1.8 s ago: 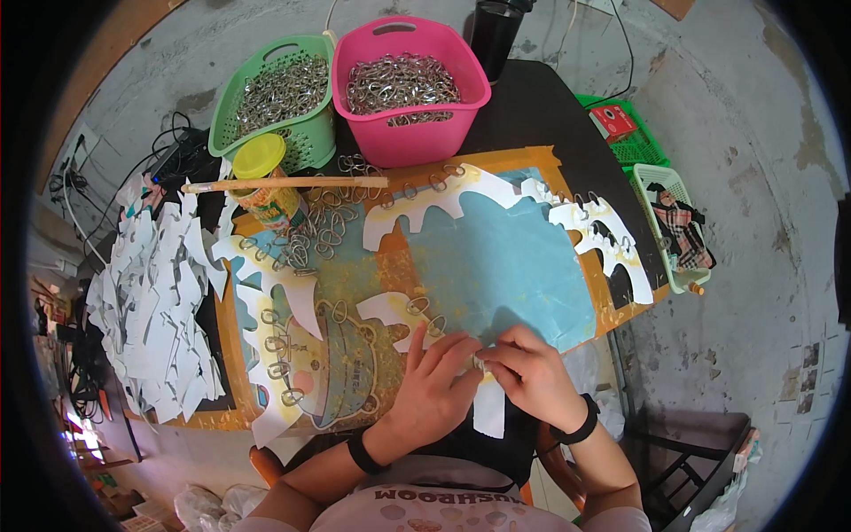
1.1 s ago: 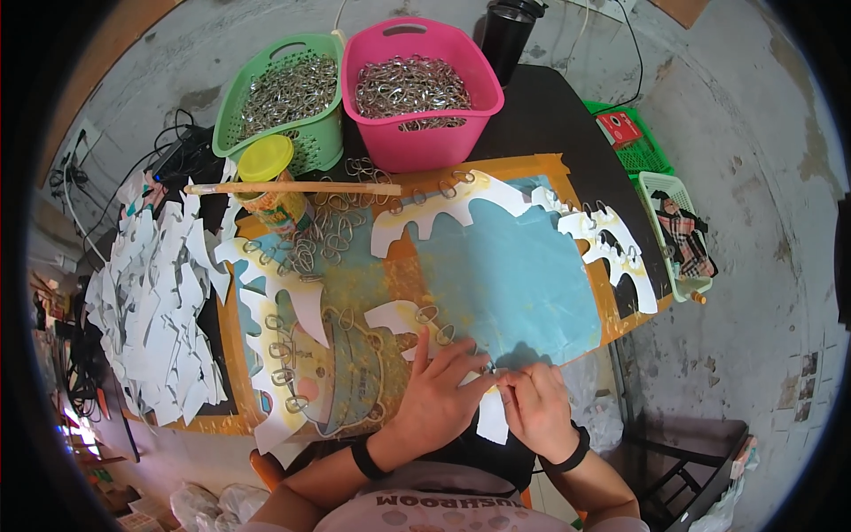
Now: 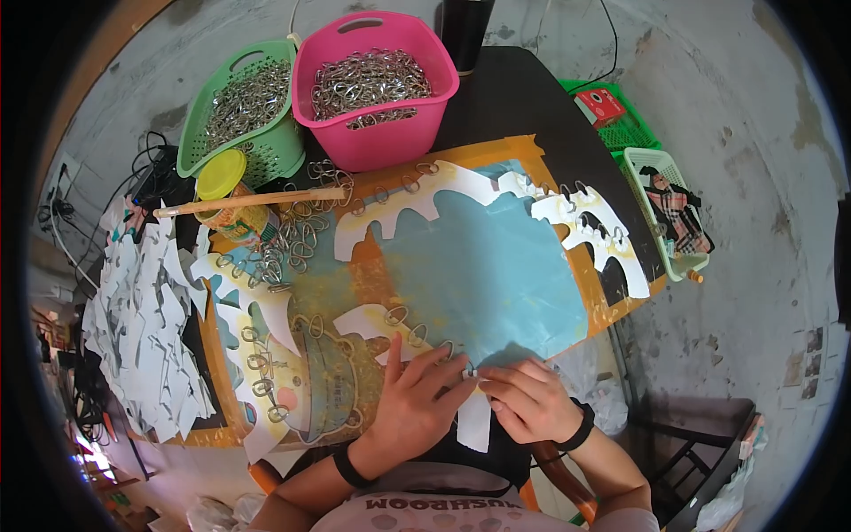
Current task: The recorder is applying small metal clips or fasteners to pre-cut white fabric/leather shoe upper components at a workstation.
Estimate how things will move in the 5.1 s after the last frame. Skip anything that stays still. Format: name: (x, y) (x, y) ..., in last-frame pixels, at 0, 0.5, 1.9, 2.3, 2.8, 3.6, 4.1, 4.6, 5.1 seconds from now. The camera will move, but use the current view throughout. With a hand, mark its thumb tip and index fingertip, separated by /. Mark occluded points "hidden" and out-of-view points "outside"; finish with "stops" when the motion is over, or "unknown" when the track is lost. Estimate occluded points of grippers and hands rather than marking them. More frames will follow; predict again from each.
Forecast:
left hand: (452, 393)/(471, 383) (447, 393)/(467, 382) (441, 389)/(451, 376) (423, 398)/(442, 381) (432, 412)/(447, 378) (454, 394)/(462, 379) (451, 389)/(462, 377) (446, 415)/(455, 393) (447, 417)/(462, 387)
right hand: (497, 402)/(487, 383) (478, 413)/(478, 370) (475, 396)/(465, 374) (467, 390)/(454, 365) (479, 397)/(465, 369) (480, 387)/(480, 382) (483, 387)/(482, 380) (486, 403)/(481, 389) (480, 382)/(492, 366)

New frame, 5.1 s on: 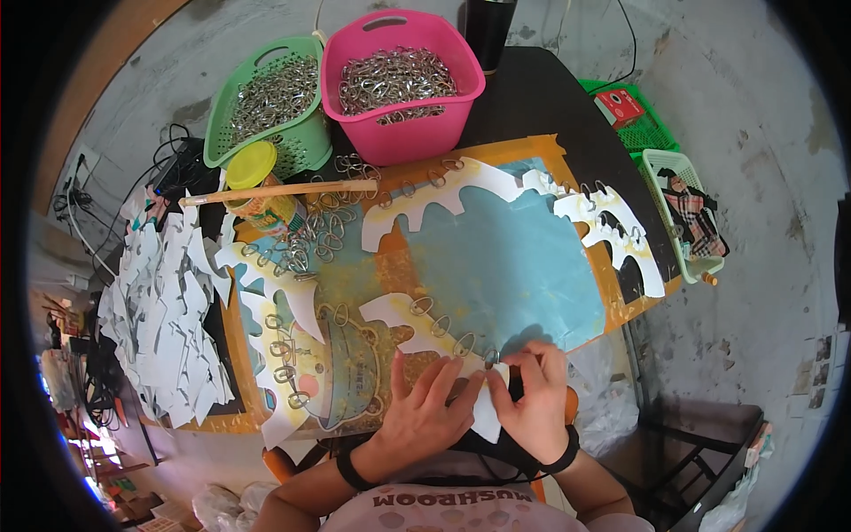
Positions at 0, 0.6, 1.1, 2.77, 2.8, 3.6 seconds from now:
white scalloped shoe upper piece with metal rings: (449, 346) (450, 383) (443, 399) (443, 384) stops
left hand: (465, 408)/(482, 378) (470, 429)/(474, 403) (462, 396)/(466, 399) (477, 407)/(467, 373) (476, 406)/(464, 371) (436, 378)/(444, 370)
right hand: (499, 374)/(512, 358) (491, 393)/(501, 386) (484, 398)/(488, 405) (476, 372)/(452, 367) (476, 372)/(452, 367) (471, 398)/(469, 396)

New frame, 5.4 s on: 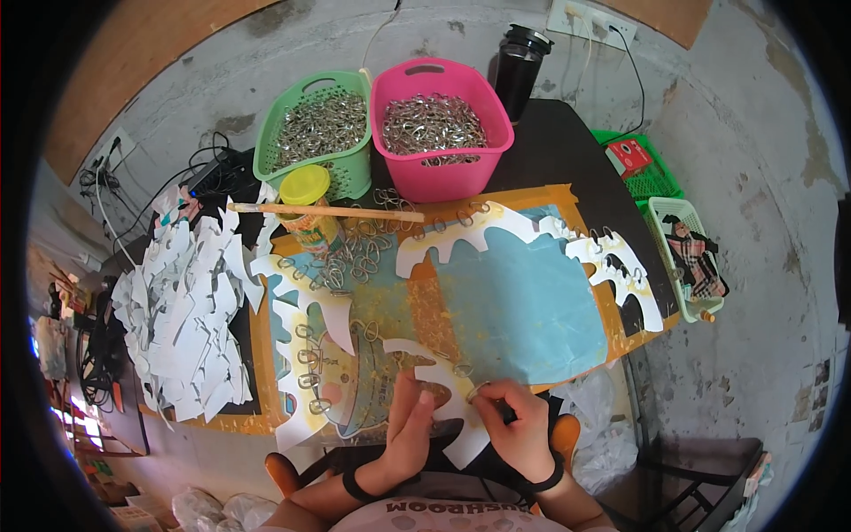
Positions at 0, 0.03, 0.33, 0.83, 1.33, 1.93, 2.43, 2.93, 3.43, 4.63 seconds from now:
white scalloped shoe upper piece with metal rings: (455, 383) (454, 383) (447, 405) (463, 403) (464, 405) (468, 404) (468, 403) (464, 404) stops
left hand: (447, 400)/(434, 370) (445, 400)/(431, 369) (404, 417)/(348, 380) (465, 404)/(473, 379) (462, 417)/(471, 409) (461, 413)/(472, 404) (462, 415)/(475, 402) (462, 407)/(467, 397) (458, 407)/(477, 393) (459, 408)/(478, 385)
right hand: (480, 401)/(485, 393) (481, 402)/(485, 394) (483, 404)/(478, 398) (490, 404)/(482, 392) (495, 406)/(479, 392) (504, 414)/(488, 402) (493, 424)/(488, 410) (489, 423)/(486, 397) (488, 428)/(478, 409) (485, 428)/(474, 410)

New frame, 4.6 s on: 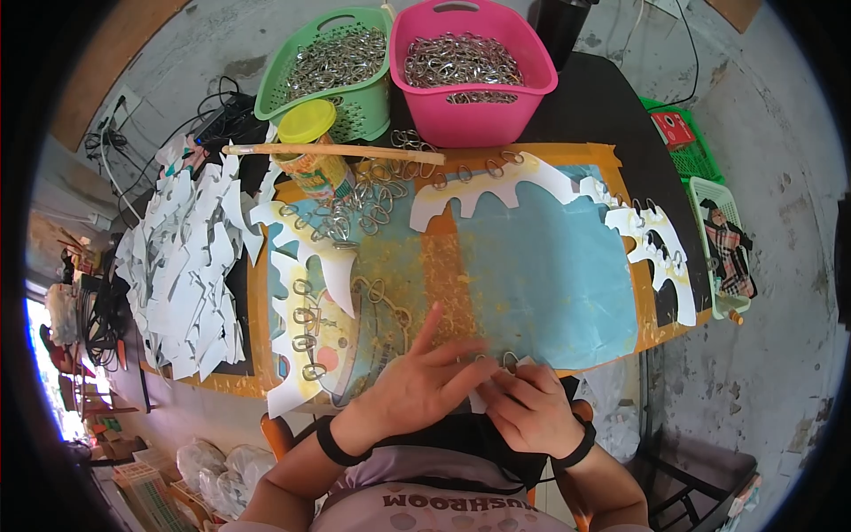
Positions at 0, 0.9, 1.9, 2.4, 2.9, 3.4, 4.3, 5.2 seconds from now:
white scalloped shoe upper piece with metal rings: (468, 379) (466, 377) (466, 378) (467, 378) (465, 378) (467, 378) (468, 376) (475, 396)
left hand: (466, 385)/(491, 363) (455, 410)/(470, 387) (461, 420)/(470, 389) (465, 419)/(473, 390) (466, 420)/(476, 391) (463, 418)/(476, 391) (454, 419)/(466, 392) (466, 398)/(469, 383)
right hand: (493, 409)/(483, 389) (495, 411)/(491, 396) (497, 382)/(499, 374) (500, 378)/(501, 373) (504, 381)/(508, 374) (506, 396)/(495, 386) (495, 411)/(486, 402) (499, 403)/(493, 377)

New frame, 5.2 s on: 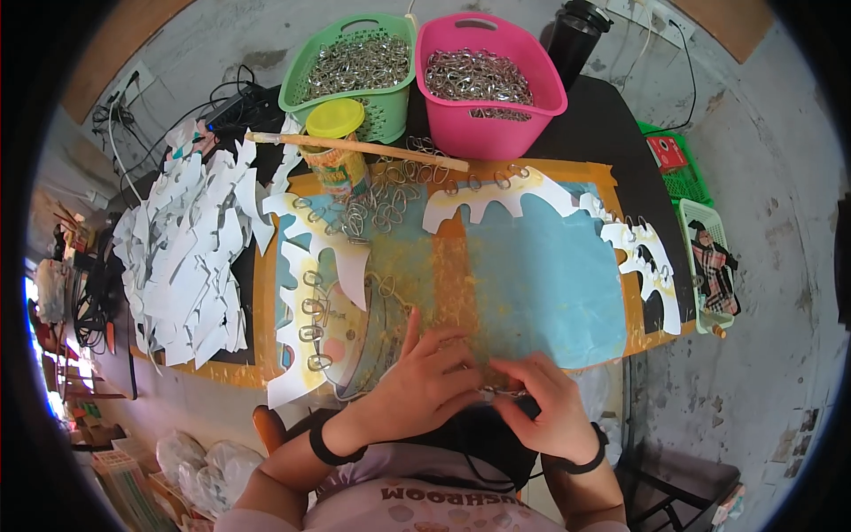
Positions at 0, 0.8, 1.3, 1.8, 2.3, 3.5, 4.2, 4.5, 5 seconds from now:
white scalloped shoe upper piece with metal rings: (476, 391) (484, 376) (478, 406) (484, 408) (467, 371) (464, 368) (466, 368) (469, 379) (485, 366)
left hand: (467, 394)/(470, 378) (433, 394)/(417, 368) (476, 417)/(450, 434) (459, 411)/(465, 408) (458, 380)/(457, 369) (459, 372)/(446, 359) (462, 374)/(450, 345) (453, 412)/(434, 354) (471, 386)/(477, 358)
right hand: (499, 398)/(496, 372) (504, 391)/(506, 393) (487, 399)/(490, 408) (499, 381)/(493, 401) (484, 389)/(505, 345) unknown

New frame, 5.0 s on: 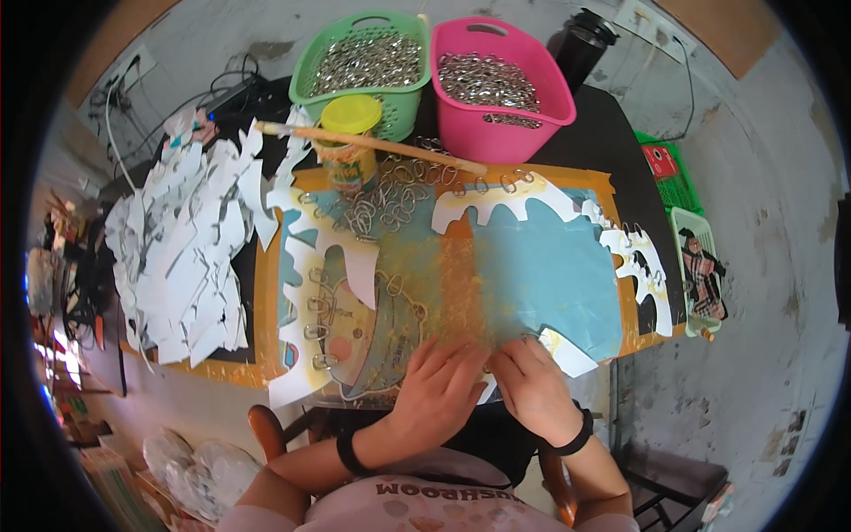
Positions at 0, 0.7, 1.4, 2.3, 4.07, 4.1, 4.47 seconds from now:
left hand: (475, 384)/(483, 356) (478, 381)/(484, 377) (473, 383)/(492, 370) (478, 367)/(490, 353) (468, 379)/(481, 366) (469, 378)/(485, 363) (472, 384)/(485, 371)

